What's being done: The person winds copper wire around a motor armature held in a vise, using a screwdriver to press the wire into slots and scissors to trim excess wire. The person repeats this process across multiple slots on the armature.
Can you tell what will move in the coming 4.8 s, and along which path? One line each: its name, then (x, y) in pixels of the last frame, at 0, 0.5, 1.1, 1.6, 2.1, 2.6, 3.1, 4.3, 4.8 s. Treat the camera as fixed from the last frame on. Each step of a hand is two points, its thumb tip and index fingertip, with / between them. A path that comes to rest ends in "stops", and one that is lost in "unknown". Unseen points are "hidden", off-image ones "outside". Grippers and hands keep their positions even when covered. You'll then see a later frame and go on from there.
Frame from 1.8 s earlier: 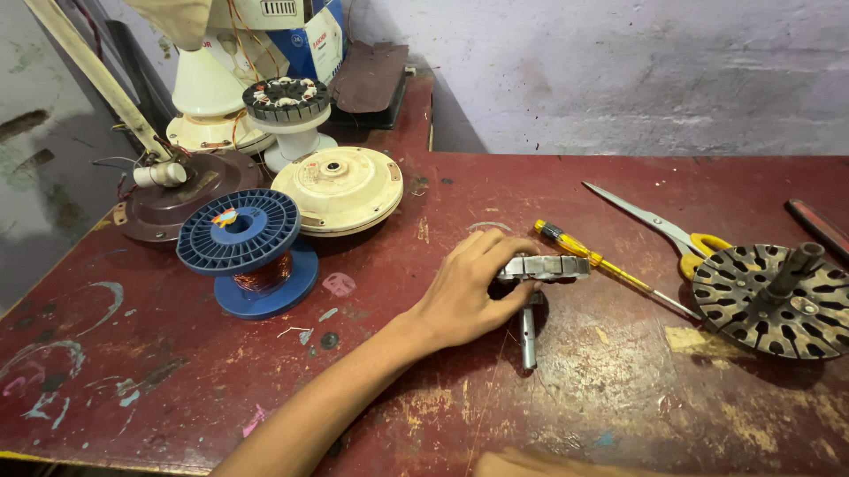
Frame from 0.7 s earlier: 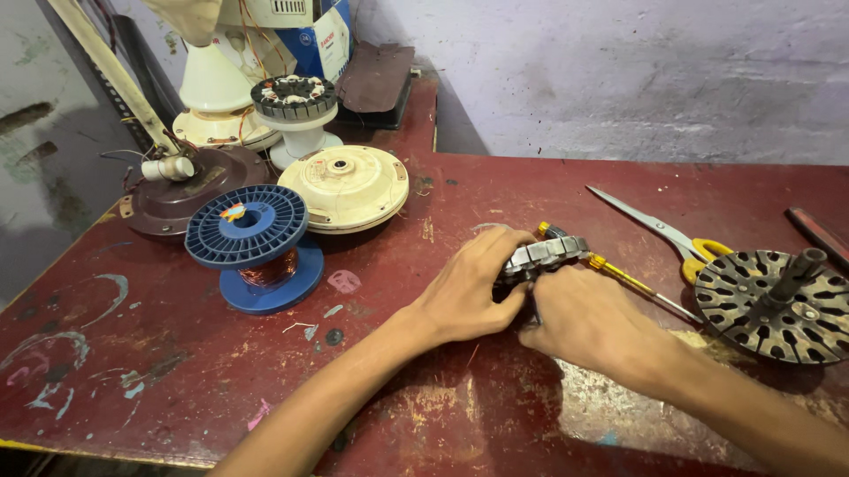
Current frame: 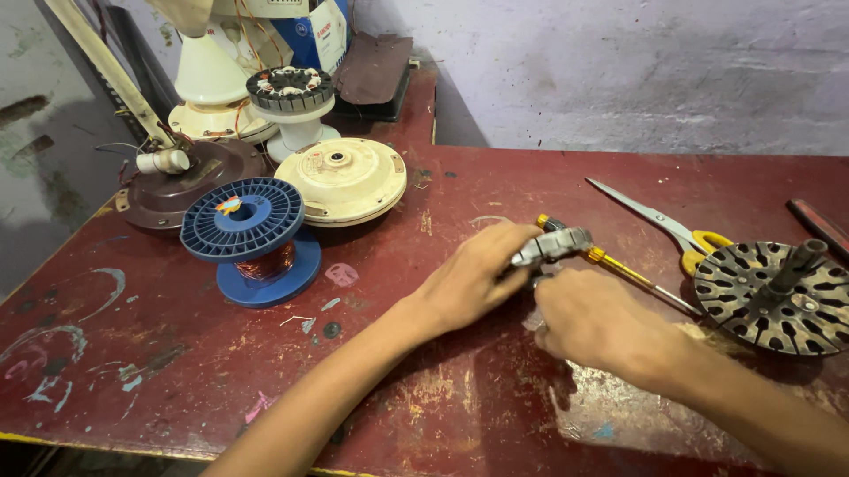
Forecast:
yellow-handled screwdriver: (598, 256) (598, 256) (598, 256) (598, 256) (598, 256) (598, 256) (598, 256) (694, 303) (684, 334)
left hand: (524, 272)/(536, 232) (528, 264)/(544, 244) (532, 267)/(542, 243) (510, 294)/(533, 241) (503, 292)/(520, 226) (527, 272)/(527, 224) (529, 279)/(534, 238) (527, 274)/(526, 243) (527, 275)/(527, 241)
right hand: (546, 335)/(569, 324) (502, 418)/(495, 353) outside (561, 277)/(546, 222) (544, 279)/(539, 248) (534, 280)/(537, 247) (622, 243)/(625, 229) (628, 294)/(625, 285) (611, 303)/(620, 295)

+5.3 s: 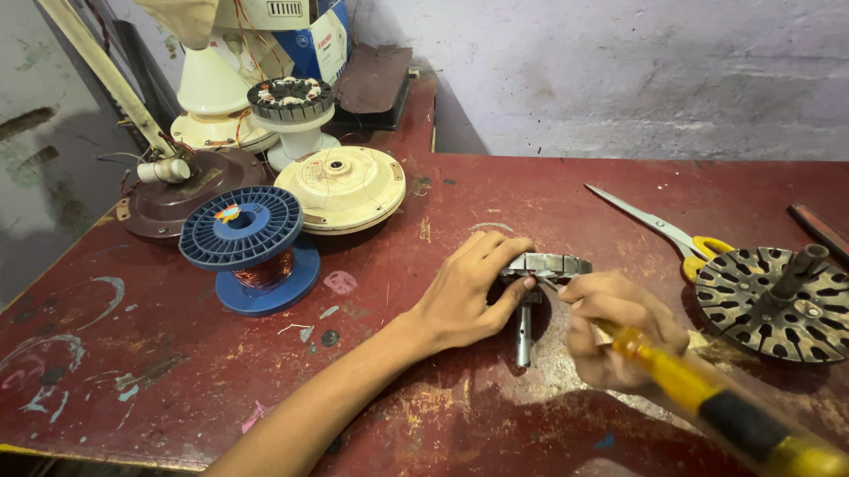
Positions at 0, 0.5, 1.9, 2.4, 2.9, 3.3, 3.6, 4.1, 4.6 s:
yellow-handled screwdriver: (643, 354) (679, 288) (483, 301) (664, 101) (575, 141) (597, 129) (592, 137) (601, 153) (596, 156)
left hand: (529, 283)/(530, 246) (528, 284)/(530, 245) (517, 297)/(529, 247) (534, 283)/(518, 247) stops
right hand: (574, 313)/(582, 307) (580, 285)/(591, 278) (518, 302)/(522, 279) (598, 157)/(585, 163) (543, 201)/(535, 200) (554, 195)/(550, 190) (551, 204)/(546, 198) (556, 222)/(555, 217) (549, 225)/(552, 217)

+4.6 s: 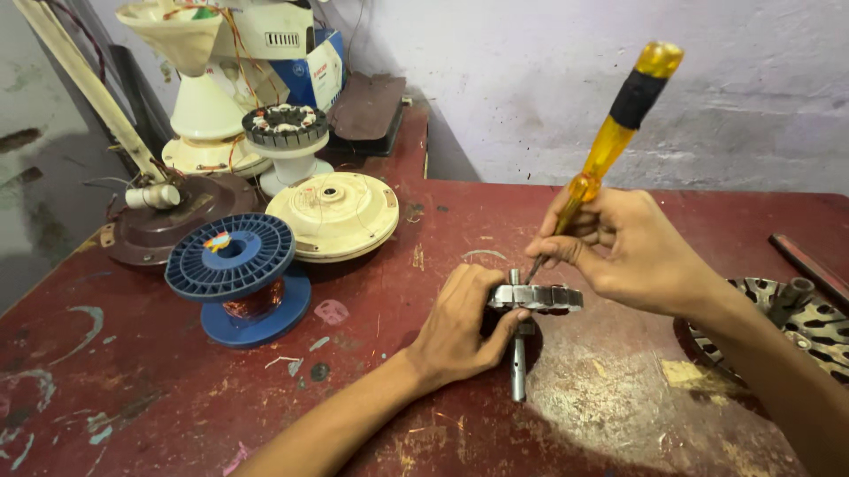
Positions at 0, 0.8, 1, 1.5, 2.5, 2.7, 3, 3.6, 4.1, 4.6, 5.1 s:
yellow-handled screwdriver: (586, 186) (640, 246) (550, 238) (553, 251) (531, 234) (586, 227) (527, 238) (532, 255) (602, 162) (582, 262) (584, 269)
left hand: (522, 313)/(505, 276) (533, 312)/(522, 270) (530, 312)/(518, 268) (536, 315)/(523, 279) (523, 312)/(514, 280) (520, 310)/(515, 283) (514, 311)/(513, 279) (521, 314)/(518, 287) (491, 321)/(513, 286) (509, 324)/(516, 280) (519, 333)/(518, 279)
right hand: (542, 253)/(545, 245) (569, 284)/(574, 280) (534, 286)/(531, 275) (539, 294)/(539, 275) (543, 275)/(525, 252) (564, 275)/(549, 265) (541, 280)/(526, 269) (540, 287)/(536, 274) (601, 222)/(591, 223) (608, 287)/(604, 274) (607, 276)/(605, 266)

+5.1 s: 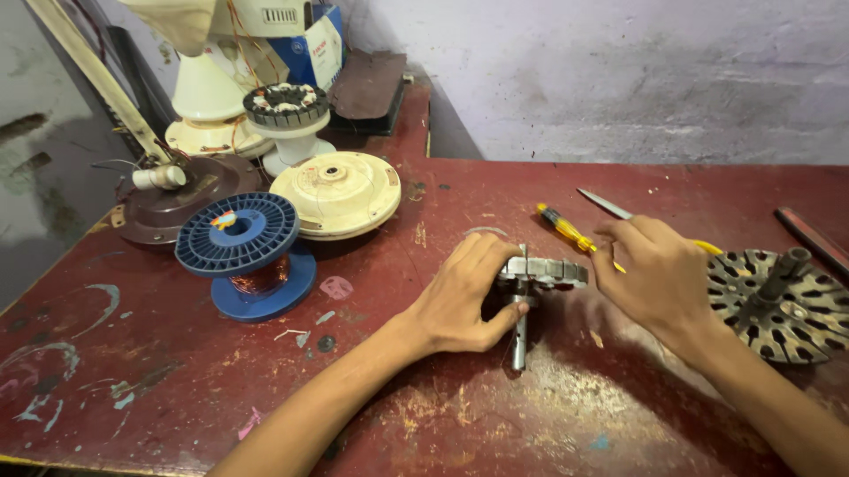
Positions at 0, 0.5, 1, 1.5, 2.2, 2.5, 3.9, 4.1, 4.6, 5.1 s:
thin copper wire strand: hidden hidden (570, 282) hidden hidden hidden (575, 269) (578, 264) (529, 256) (521, 254)
left hand: (520, 308)/(519, 255) (507, 306)/(516, 253) (547, 291)/(526, 255) (540, 287)/(519, 258) (542, 287)/(519, 259) (546, 288)/(521, 260) (544, 288)/(522, 259) (546, 287)/(522, 258) (541, 288)/(523, 256) (523, 288)/(517, 262)
right hand: (608, 253)/(607, 243) (534, 321)/(522, 304) (593, 269)/(590, 274) (702, 200)/(687, 214) (846, 189)/(819, 194) (848, 198)/(807, 199) (619, 251)/(603, 244) (611, 248)/(595, 241) (545, 252)/(538, 241) (531, 241)/(534, 232)

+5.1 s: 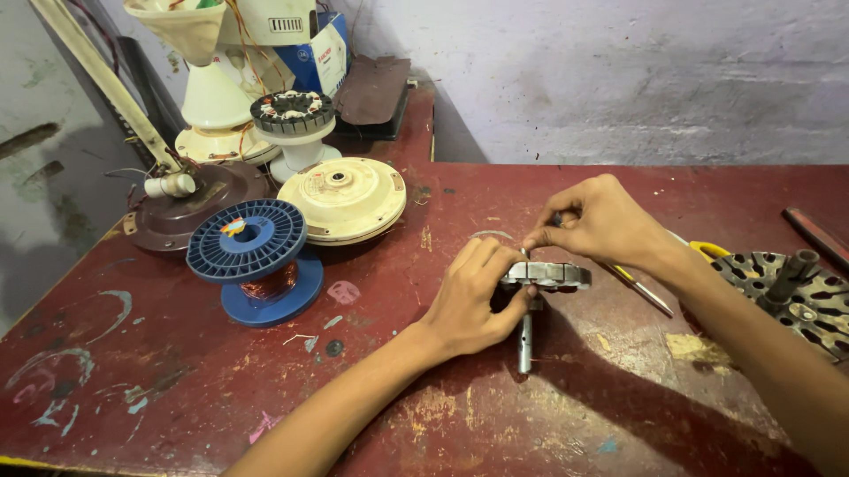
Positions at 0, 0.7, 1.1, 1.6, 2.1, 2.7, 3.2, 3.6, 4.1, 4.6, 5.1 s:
silver motor armature with shaft: (541, 276) (538, 274) (537, 275) (544, 273) (537, 273) (534, 274) (541, 273) (545, 275) (541, 274) (528, 271) (522, 268)
thin copper wire strand: (527, 257) (516, 253) (514, 252) (524, 241) (545, 252) (535, 290) (529, 306) (503, 364) hidden hidden hidden
left hand: (529, 291)/(523, 265) (535, 294)/(512, 265) (535, 292)/(510, 266) (544, 296)/(521, 260) (541, 291)/(532, 229) (532, 294)/(535, 254) (520, 297)/(537, 255) (527, 293)/(533, 256) (526, 297)/(525, 256) (514, 297)/(504, 250) (512, 294)/(505, 255)
right hand: (536, 244)/(539, 235) (523, 245)/(582, 243) (520, 243)/(578, 240) (530, 229)/(580, 239) (553, 261)/(579, 267) (542, 303)/(567, 305) (551, 323)/(566, 325) (547, 341)/(551, 334) (527, 381)/(533, 372) (529, 313)/(527, 235) (526, 288)/(539, 259)

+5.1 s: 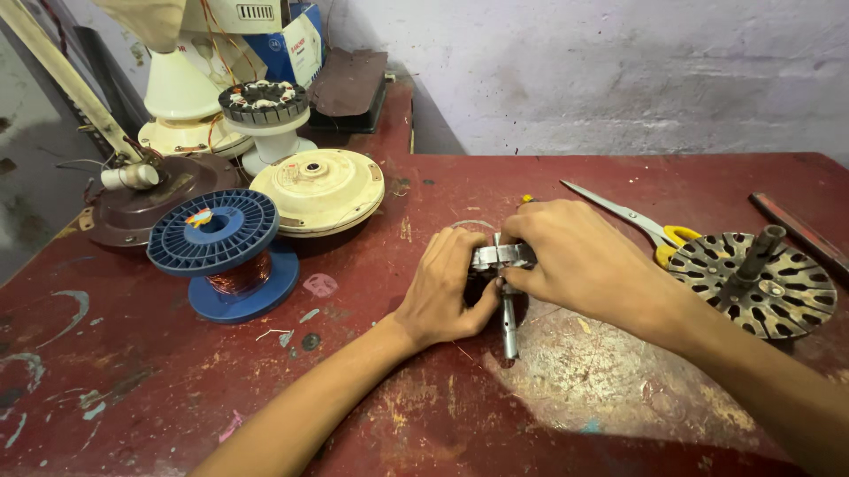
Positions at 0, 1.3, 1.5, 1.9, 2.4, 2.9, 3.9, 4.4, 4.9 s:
yellow-handled screwdriver: (527, 199) (527, 199) (527, 199) (527, 199) (527, 199) (527, 199) (737, 144) (684, 257) (589, 329)
right hand: (507, 277)/(519, 247) (503, 270)/(505, 237) (502, 269)/(502, 239) (508, 269)/(504, 238) (511, 269)/(504, 239) (518, 281)/(506, 242) (645, 163)/(641, 169) (594, 253)/(591, 248) (538, 280)/(543, 277)

